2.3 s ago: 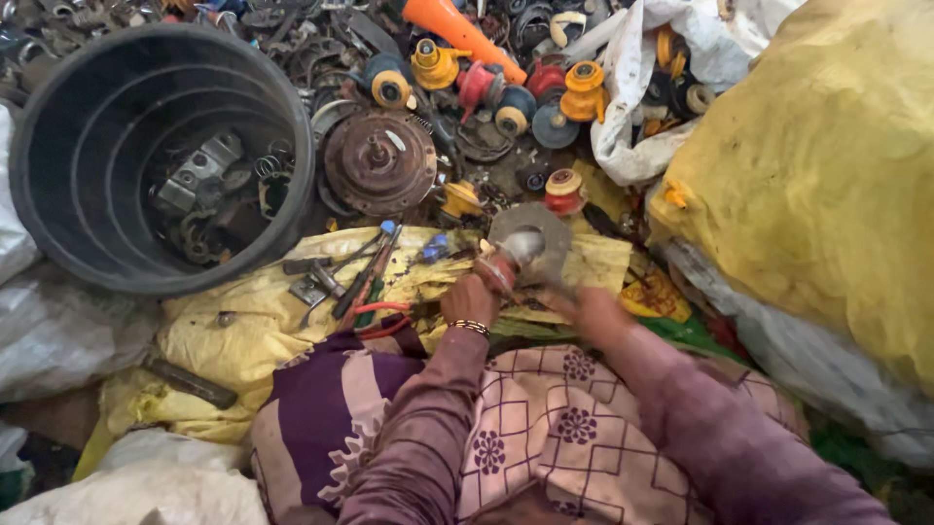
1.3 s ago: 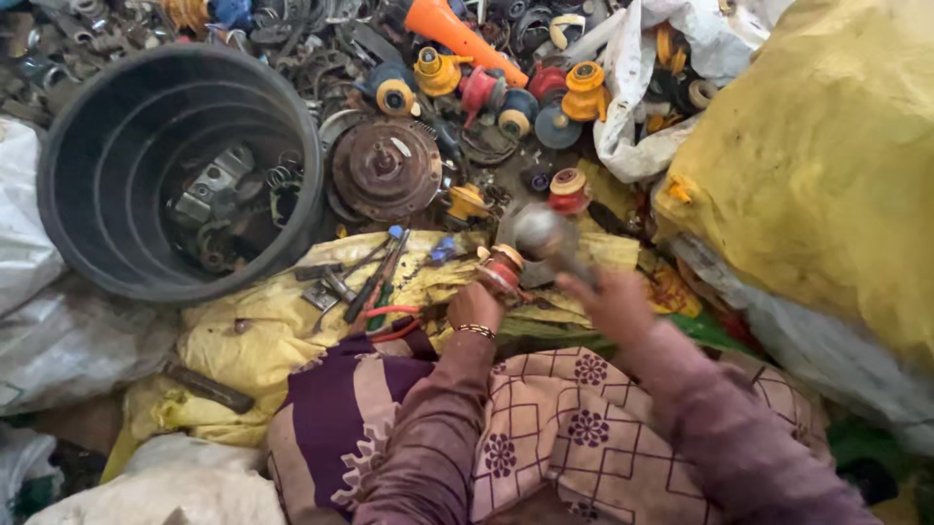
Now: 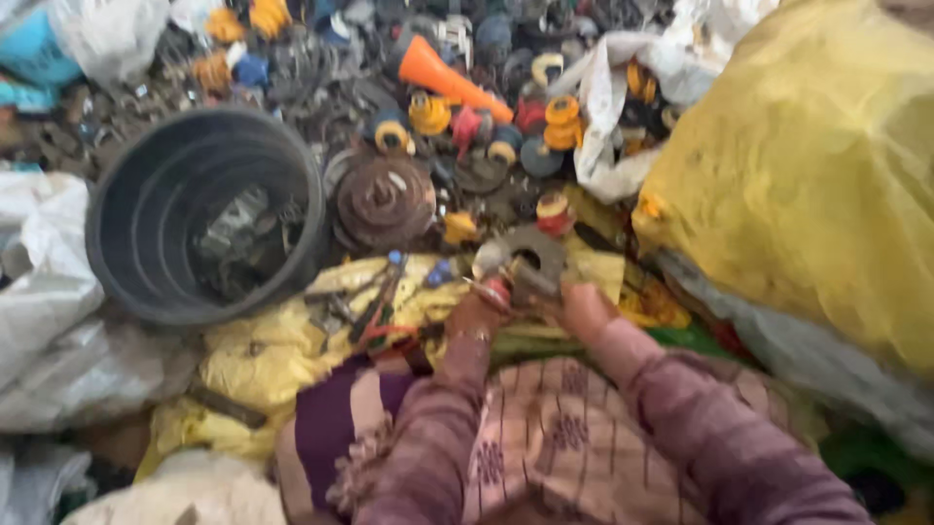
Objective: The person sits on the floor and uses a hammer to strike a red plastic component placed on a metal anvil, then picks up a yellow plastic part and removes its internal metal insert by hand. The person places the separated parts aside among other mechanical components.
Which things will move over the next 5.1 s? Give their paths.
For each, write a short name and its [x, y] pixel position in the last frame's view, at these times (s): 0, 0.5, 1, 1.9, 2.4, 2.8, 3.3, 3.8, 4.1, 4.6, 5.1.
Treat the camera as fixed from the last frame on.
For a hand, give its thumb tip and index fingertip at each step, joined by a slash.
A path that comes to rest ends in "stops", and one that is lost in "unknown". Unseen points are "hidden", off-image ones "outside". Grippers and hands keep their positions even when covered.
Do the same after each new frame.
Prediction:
wooden-handled hammer: [522, 277] [606, 299] [591, 289] [585, 291] [591, 292] [592, 292] [591, 291] [608, 285] [543, 254] [537, 274] [544, 260]
red plastic component: [493, 290] [489, 290] [475, 290] [470, 296] [475, 298] [479, 291] [478, 295] [485, 292] [486, 296] stops
left hand: [504, 292]/[489, 294] [499, 292]/[496, 296] [487, 299]/[466, 296] [486, 317]/[453, 291] [503, 316]/[490, 317] [491, 293]/[484, 302] [483, 299]/[471, 304] [491, 301]/[473, 309] [494, 306]/[474, 312] [500, 308]/[478, 322] [508, 305]/[482, 318]
right hand: [531, 303]/[561, 300] [581, 277]/[579, 286] [574, 264]/[572, 270] [572, 264]/[573, 272] [581, 267]/[582, 274] [584, 266]/[583, 271] [578, 269]/[574, 275] [599, 278]/[588, 290] [549, 304]/[564, 284] [552, 307]/[558, 302] [550, 288]/[568, 300]

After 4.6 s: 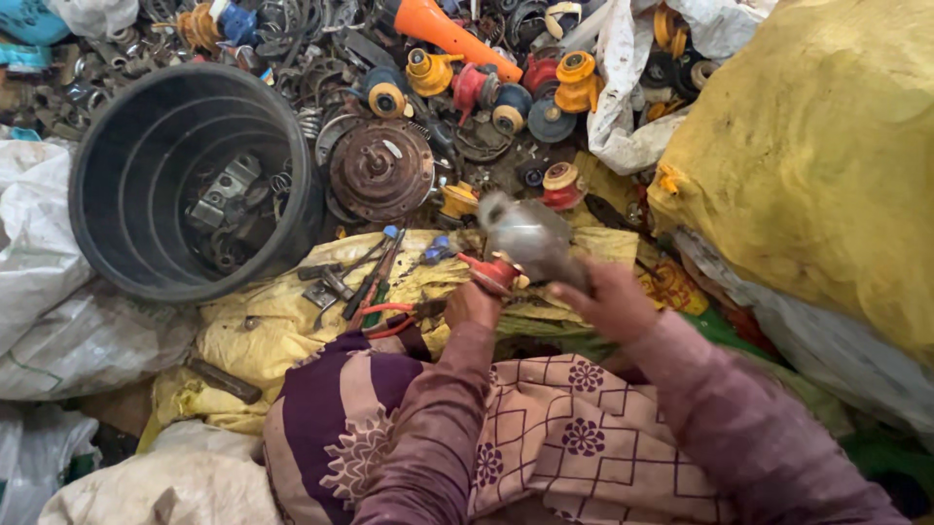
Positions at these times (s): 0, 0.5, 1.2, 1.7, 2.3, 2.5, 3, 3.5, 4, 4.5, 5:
wooden-handled hammer: [543, 251] [552, 235] [538, 249] [552, 257] [540, 267] [561, 229] [534, 253] [625, 273] [617, 256] [621, 263] [620, 268]
red plastic component: [493, 274] [496, 276] [497, 275] [497, 278] [495, 277] [499, 276] [493, 283] [484, 280] [448, 270] [479, 240] [444, 254]
left hand: [506, 284]/[483, 298] [513, 281]/[487, 294] [507, 269]/[465, 265] [498, 271]/[471, 271] [513, 277]/[488, 291] [511, 272]/[487, 285] [505, 263]/[475, 264] [498, 280]/[492, 277] [462, 292]/[440, 260] [480, 260]/[485, 236] [454, 264]/[432, 248]
right hand: [557, 287]/[565, 281] [557, 266]/[577, 278] [554, 285]/[579, 276] [554, 281]/[582, 281] [555, 296]/[583, 289] [573, 263]/[587, 255] [542, 281]/[572, 293] [608, 244]/[602, 251] [622, 235]/[600, 261] [627, 239]/[603, 266] [626, 244]/[602, 271]

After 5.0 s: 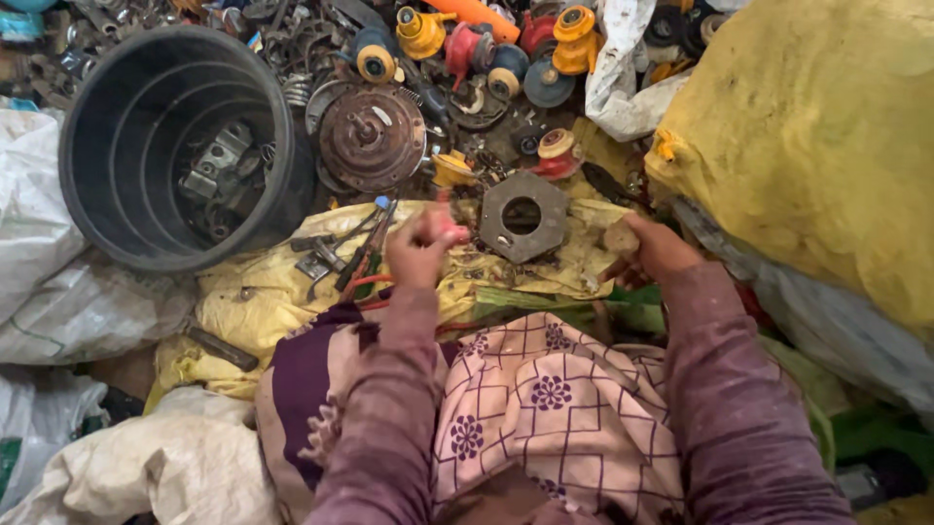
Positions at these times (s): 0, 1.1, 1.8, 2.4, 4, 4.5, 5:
wooden-handled hammer: [622, 241] [618, 248] [617, 248] [620, 252] [640, 280] [640, 257] [628, 249]
red plastic component: [442, 226] [429, 248] stops
left hand: [451, 236]/[430, 220] [465, 258]/[467, 252] [464, 256]/[446, 238] [528, 296]/[537, 280] [493, 105]/[493, 82] [571, 284]/[572, 277] [660, 67]/[668, 44]
right hand: [629, 216]/[604, 244] [623, 219]/[604, 246] [621, 220]/[599, 250] [622, 221]/[604, 248] [636, 260]/[619, 267] [636, 232]/[615, 254] [629, 224]/[609, 247]

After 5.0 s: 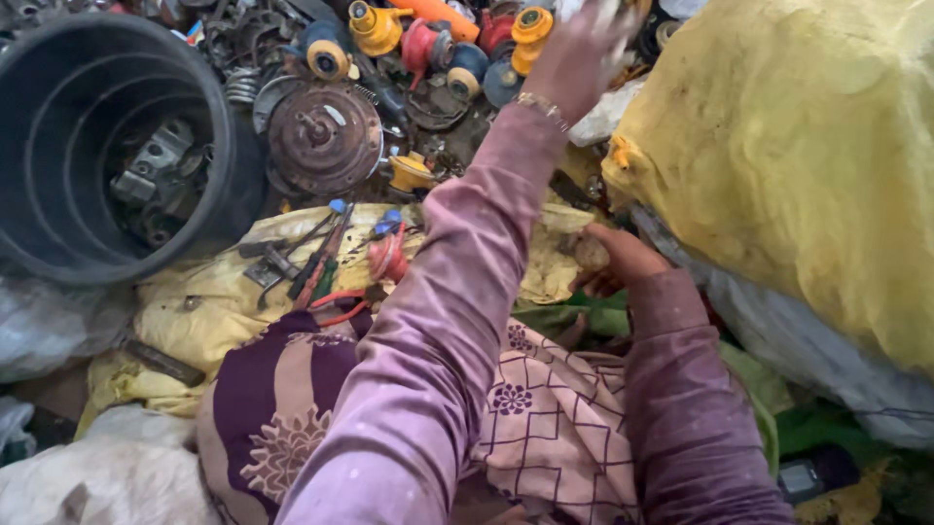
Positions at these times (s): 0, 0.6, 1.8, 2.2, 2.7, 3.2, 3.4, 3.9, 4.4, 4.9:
wooden-handled hammer: [590, 251] [601, 255] [603, 274] [604, 255] [520, 231] [504, 251] [490, 255] [508, 219] [513, 213] [501, 234]
red plastic component: [388, 257] [401, 259] [452, 248] [458, 258] [448, 237] [455, 253] stops
left hand: [617, 72]/[625, 49] [398, 252]/[373, 252] [472, 265]/[432, 239] [451, 278]/[446, 264] [461, 257]/[441, 237] [462, 276]/[459, 248] [463, 275]/[468, 253] [467, 277]/[454, 252] [469, 278]/[454, 249] [461, 271]/[438, 230]
right hand: [590, 226]/[572, 249] [597, 234]/[584, 256] [594, 247]/[575, 257] [588, 268]/[597, 238] [529, 284]/[541, 250] [512, 284]/[526, 263] [502, 286]/[521, 273] [516, 263]/[539, 243] [516, 251]/[537, 250] [511, 264]/[541, 264]

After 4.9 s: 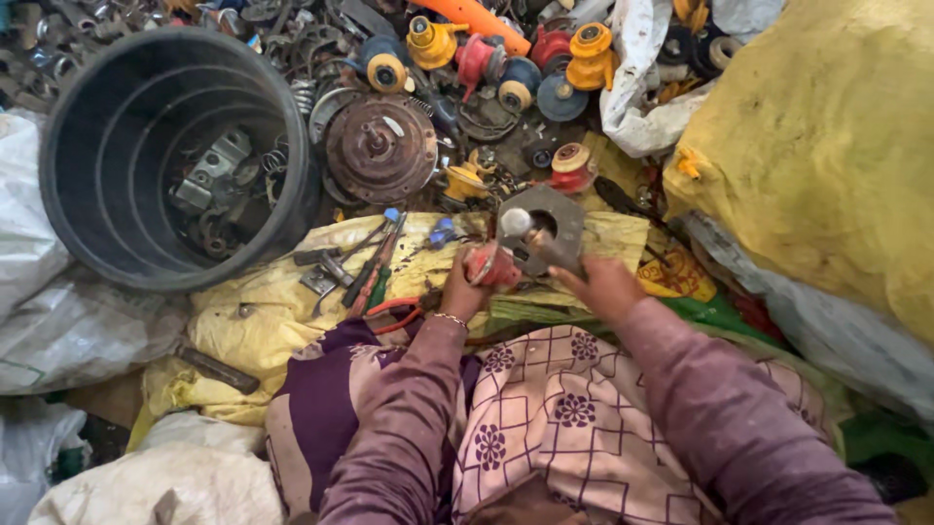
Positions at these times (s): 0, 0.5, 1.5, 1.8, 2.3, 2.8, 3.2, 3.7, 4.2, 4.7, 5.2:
wooden-handled hammer: [543, 244] [577, 222] [550, 248] [537, 247] [568, 219] [569, 222] [644, 259] [615, 269] [611, 265] [624, 245] [542, 254]
red plastic component: [493, 267] [500, 272] [491, 262] [494, 264] [492, 264] [488, 264] [490, 251] [497, 260] [506, 278] [509, 242] [506, 247]
left hand: [499, 280]/[475, 239] [499, 277]/[483, 250] [499, 286]/[473, 263] [498, 286]/[475, 268] [490, 283]/[474, 266] [500, 283]/[469, 265] [516, 273]/[465, 222] [484, 225]/[490, 241] [514, 291]/[503, 285] [511, 246]/[493, 247] [510, 248]/[494, 260]
right hand: [554, 273]/[581, 273] [581, 252]/[601, 261] [559, 275]/[592, 276] [549, 283]/[574, 275] [571, 264]/[586, 252] [570, 259]/[593, 262] [635, 254]/[627, 276] [596, 237]/[599, 250] [596, 238]/[602, 250] [603, 268]/[613, 269] [551, 287]/[574, 294]

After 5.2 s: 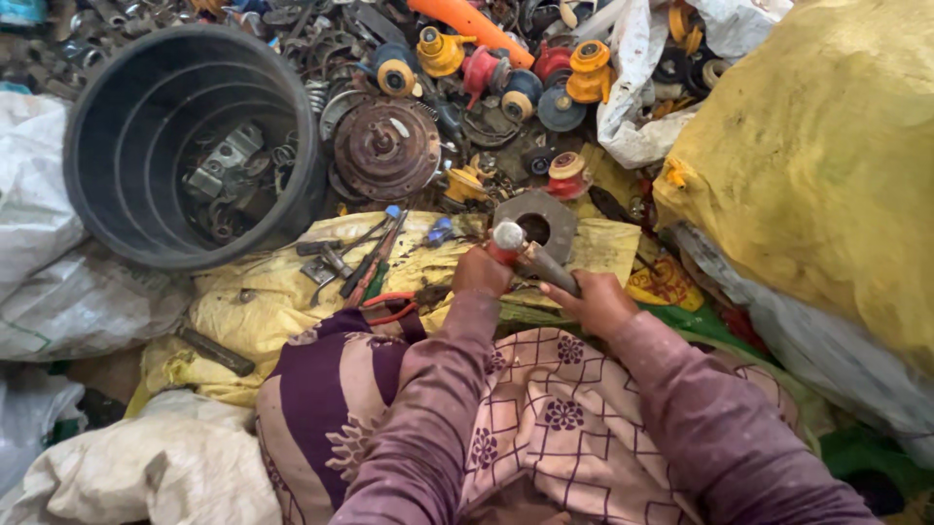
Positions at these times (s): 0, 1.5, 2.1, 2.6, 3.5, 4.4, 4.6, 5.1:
wooden-handled hammer: [537, 260] [612, 208] [692, 195] [565, 230] [738, 220] [527, 255] [582, 219] [650, 215]
left hand: [507, 253]/[491, 264] [524, 262]/[505, 269] [530, 263]/[514, 263] [510, 246]/[497, 263] [508, 248]/[499, 262] [515, 259]/[501, 259] [514, 273]/[512, 267] [487, 242]/[468, 230]
right hand: [544, 291]/[567, 301] [608, 262]/[612, 266] [637, 260]/[633, 268] [585, 274]/[602, 267] [603, 262]/[601, 250] [541, 288]/[572, 291] [584, 262]/[598, 276] [645, 220]/[633, 257]

